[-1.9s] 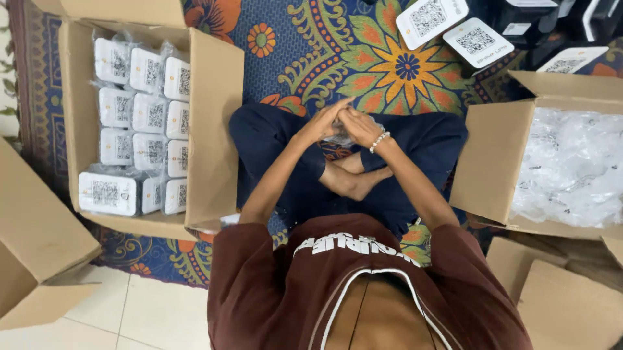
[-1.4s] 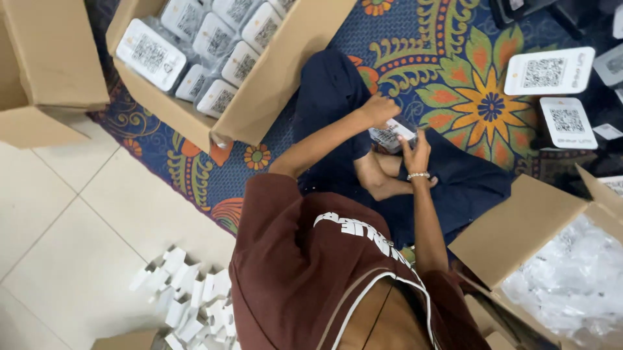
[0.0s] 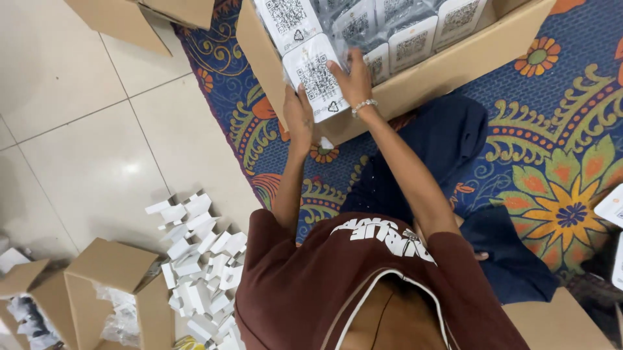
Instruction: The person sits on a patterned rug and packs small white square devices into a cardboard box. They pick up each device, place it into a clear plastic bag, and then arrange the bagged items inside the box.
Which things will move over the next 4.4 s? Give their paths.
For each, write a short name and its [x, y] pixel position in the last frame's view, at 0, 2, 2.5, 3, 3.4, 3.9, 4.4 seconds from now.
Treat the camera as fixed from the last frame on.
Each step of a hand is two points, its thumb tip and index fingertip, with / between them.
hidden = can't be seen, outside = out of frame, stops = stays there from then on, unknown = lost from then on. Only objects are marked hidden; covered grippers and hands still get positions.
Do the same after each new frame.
bagged white QR-code device: [316, 78] [313, 60] [310, 65] [308, 74] [312, 70] [308, 69] [303, 71]
right hand: [331, 59]/[345, 55] [317, 64]/[330, 32] [318, 69]/[329, 36] [317, 74]/[328, 41] [321, 103]/[327, 42] [317, 101]/[328, 38] [317, 107]/[322, 44]

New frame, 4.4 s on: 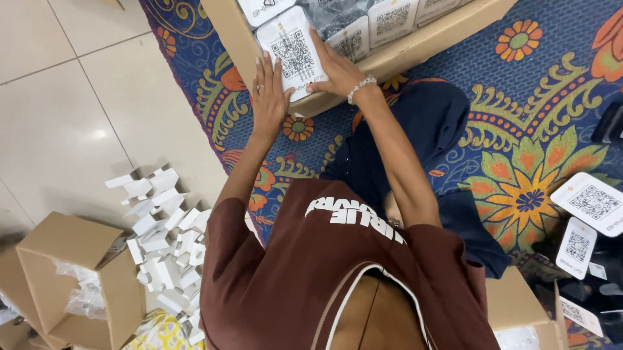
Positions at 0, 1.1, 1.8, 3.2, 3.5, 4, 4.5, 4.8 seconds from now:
left hand: [294, 87]/[276, 60] [290, 60]/[262, 23] [287, 64]/[262, 24] [297, 112]/[265, 48] [293, 111]/[266, 48] [281, 56]/[253, 18] [297, 24]/outside [293, 29]/[258, 2]
right hand: [307, 93]/[314, 25] [312, 100]/[319, 38] [312, 100]/[318, 42] [311, 95]/[315, 41] [306, 94]/[315, 43] [319, 96]/[319, 70] [326, 92]/[317, 66] [313, 98]/[312, 68]

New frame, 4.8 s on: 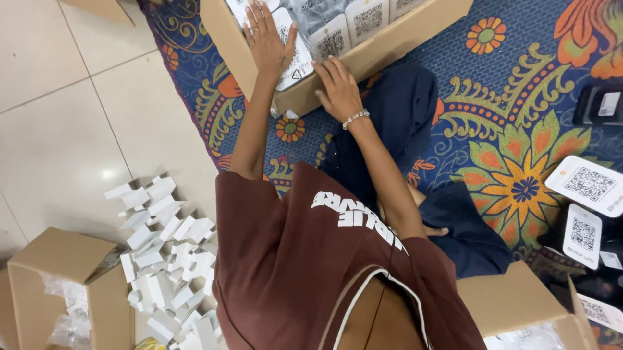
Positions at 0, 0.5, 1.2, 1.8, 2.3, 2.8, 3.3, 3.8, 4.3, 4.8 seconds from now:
bagged white QR-code device: [289, 51] [275, 48] [276, 57] [248, 51] [257, 30] stops
white and black QR-code device: [588, 184] [588, 184] [588, 184] [588, 184] [588, 184] [588, 184] [588, 184] [588, 184] outside outside
left hand: [294, 25]/[259, 3] [277, 43]/[252, 23] [275, 36]/[236, 22] [283, 79]/[263, 58] [333, 81]/[320, 61] [549, 122]/[562, 109] [594, 181]/[600, 169] [570, 145]/[605, 114] outside [604, 125]/outside
right hand: [317, 90]/[313, 60] [298, 75]/[305, 69] [298, 85]/[303, 75] [300, 107]/[295, 73] [355, 131]/[361, 115] [540, 163]/[570, 158] [579, 220]/[610, 223] [558, 182]/[570, 187] [593, 175]/[594, 181] [591, 176]/[591, 181]

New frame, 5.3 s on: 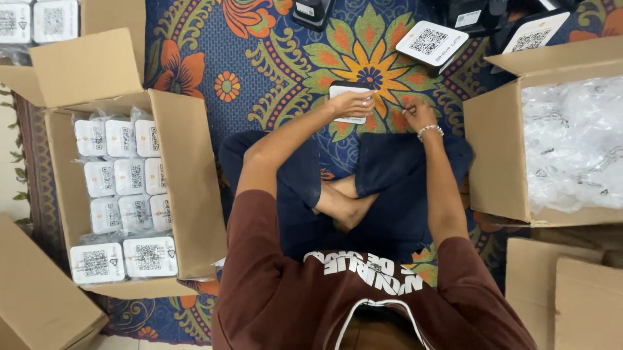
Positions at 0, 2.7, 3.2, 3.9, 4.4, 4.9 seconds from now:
white and black QR-code device: [349, 103] [356, 126] stops
clear plastic bag: hidden hidden hidden [621, 188] [481, 109] [432, 152]
left hand: [353, 108]/[381, 101] [521, 189]/[514, 178] [517, 189]/[511, 178] [508, 189]/[508, 175] [458, 165]/[458, 135] [378, 141]/[383, 123]

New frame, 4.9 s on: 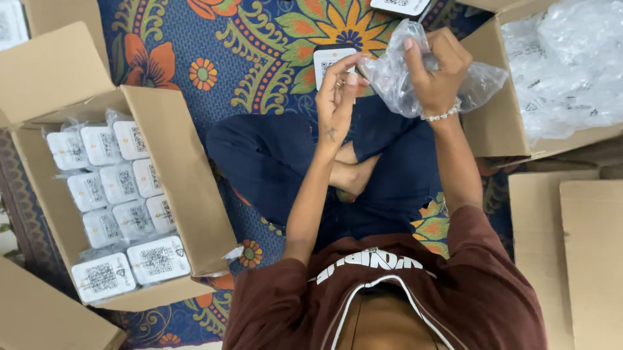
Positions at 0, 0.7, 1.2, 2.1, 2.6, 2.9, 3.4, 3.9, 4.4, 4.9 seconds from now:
clear plastic bag: [414, 78] [374, 85] [353, 98] [344, 103] [345, 119] [343, 123] [346, 121] [358, 119] [332, 116] [334, 103]
left hand: [354, 77]/[356, 55] [300, 65]/[305, 66] [299, 66]/[294, 67] [289, 81]/[282, 82] [301, 116]/[288, 124] [294, 116]/[284, 118] [291, 95]/[284, 97] [293, 86]/[282, 82] [350, 28]/[343, 35] [327, 23]/[317, 38]
right hand: [409, 39]/[423, 51] [417, 48]/[412, 58] [373, 57]/[380, 35] [372, 66]/[373, 54] [377, 75]/[387, 67] [373, 84]/[377, 69] [392, 56]/[386, 57] [386, 51]/[392, 38] [368, 79]/[380, 41] [381, 138]/[393, 121]

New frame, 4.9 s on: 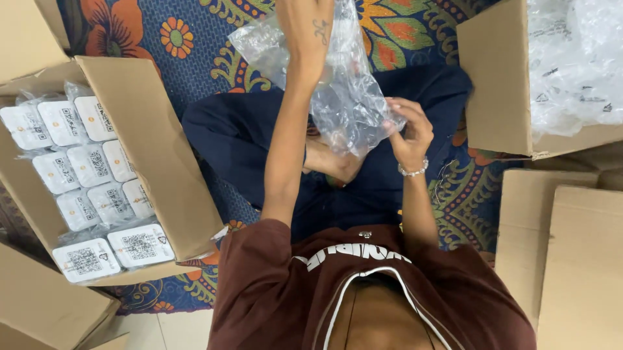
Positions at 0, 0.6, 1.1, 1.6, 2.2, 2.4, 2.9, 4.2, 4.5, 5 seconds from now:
clear plastic bag: [331, 83] [356, 84] [359, 78] [407, 108] [405, 118] [391, 110] [377, 120] [374, 135] [376, 130] [370, 127]
left hand: outside/[314, 0] outside outside [316, 28]/[316, 28] [360, 152]/[358, 146] [327, 121]/[324, 121] [319, 124]/[320, 113] [308, 146]/[318, 119] [319, 139]/[321, 120] [316, 138]/[313, 109]
right hand: [381, 125]/[397, 107] [438, 90]/[454, 93] [444, 72]/[461, 88] [496, 59]/[499, 57] [481, 58]/[481, 55] [461, 63]/[464, 62] [442, 95]/[439, 93] [420, 165]/[421, 147] [415, 132]/[425, 133] [434, 113]/[424, 117]

